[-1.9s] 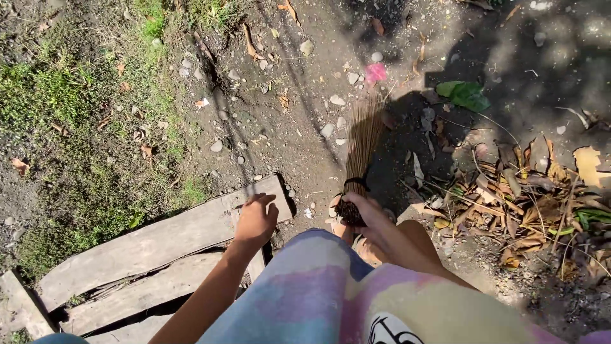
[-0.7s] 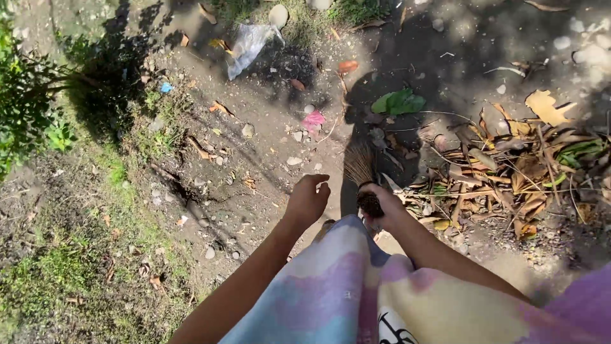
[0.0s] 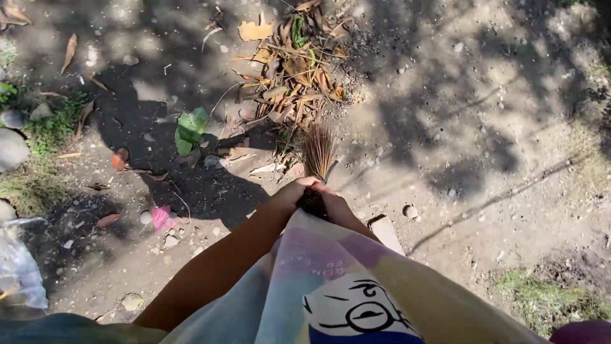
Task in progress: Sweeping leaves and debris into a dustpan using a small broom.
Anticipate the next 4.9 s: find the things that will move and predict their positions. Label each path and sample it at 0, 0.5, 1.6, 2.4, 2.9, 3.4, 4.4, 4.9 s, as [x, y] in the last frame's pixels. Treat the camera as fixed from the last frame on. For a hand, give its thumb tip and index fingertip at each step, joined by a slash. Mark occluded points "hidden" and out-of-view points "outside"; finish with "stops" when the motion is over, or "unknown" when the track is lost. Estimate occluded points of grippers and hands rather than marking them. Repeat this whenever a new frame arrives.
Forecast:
small stick broom: [316, 167] [298, 184] [372, 154] [383, 134] [332, 147] [421, 113] [394, 103] [402, 115]
left hand: [319, 180]/[321, 186] [296, 184]/[298, 189] [353, 158]/[351, 159] [302, 157]/[299, 162] [307, 147]/[306, 145] [320, 129]/[321, 128] [419, 76]/[416, 65] [559, 20]/outside
right hand: [317, 184]/[309, 189] [353, 213]/[339, 215] [365, 159]/[361, 166] [384, 144]/[381, 153] [357, 158]/[355, 168] [406, 124]/[399, 132] [389, 110]/[369, 104] [436, 63]/[412, 52]

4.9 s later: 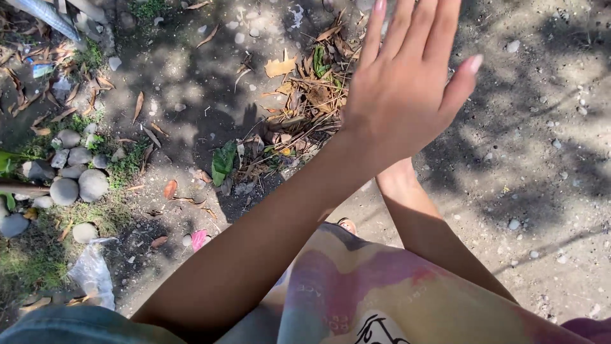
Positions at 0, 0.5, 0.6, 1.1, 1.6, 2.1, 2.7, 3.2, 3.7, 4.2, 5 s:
small stick broom: [371, 159] [373, 174] [379, 180] [378, 173] [377, 167] [376, 161] [378, 166] [232, 118] [392, 95] [323, 86] [286, 79]
pile of dry leaves and twigs: [310, 105] [310, 105] [310, 105] [310, 105] [310, 105] [310, 105] [310, 105] [290, 63] [303, 62] [301, 17] [304, 22]
right hand: [394, 104]/[366, 94] [374, 133]/[351, 132] [372, 135]/[349, 134] [359, 134]/[338, 138] [367, 163]/[350, 171] [360, 164]/[348, 176] [345, 170]/[348, 170] [260, 145]/[261, 144] [371, 111]/[376, 120] [335, 92]/[340, 105] [316, 89]/[319, 100]

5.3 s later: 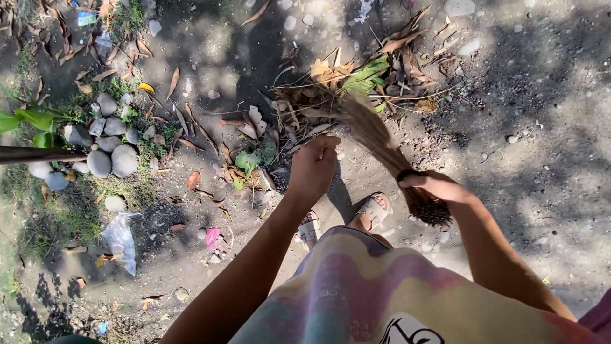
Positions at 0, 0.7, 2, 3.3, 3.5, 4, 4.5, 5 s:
small stick broom: [393, 161] [392, 156] [429, 149] [424, 78] [524, 81] [413, 59] outside [439, 28]
pile of dry leaves and twigs: [334, 100] [341, 96] [328, 90] [300, 76] [298, 78] [310, 70] [295, 89] [301, 73]
left hand: [332, 148]/[337, 139] [380, 126]/[385, 121] [374, 92]/[383, 85] [385, 12]/[395, 8] [401, 5]/outside outside outside outside
right hand: [404, 183]/[407, 193] [419, 174]/[413, 183] [418, 145]/[416, 152] [445, 97]/[443, 106] [517, 93]/[517, 105] [464, 79]/[458, 90] [602, 63]/[593, 77] [498, 35]/[494, 56]

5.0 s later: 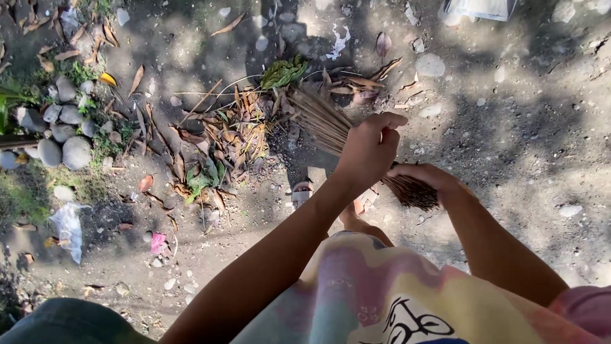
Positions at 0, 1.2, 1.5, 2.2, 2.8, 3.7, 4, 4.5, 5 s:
small stick broom: [348, 143] [448, 117] [304, 85] [300, 87] [415, 19] outside outside outside outside
pile of dry leaves and twigs: [239, 129] [231, 120] [210, 112] [202, 113] [222, 105] [242, 46] [238, 37] [221, 50] [212, 77]
left hand: [389, 132]/[401, 120] [290, 85]/[301, 76] [284, 76]/[294, 69] [253, 70]/[261, 63] [274, 28]/[280, 20] outside outside outside outside
right hand: [394, 170]/[394, 182] [439, 121]/[435, 130] [319, 99]/[318, 109] [308, 91]/[312, 101] [402, 18]/[397, 29] outside outside outside outside/[316, 1]

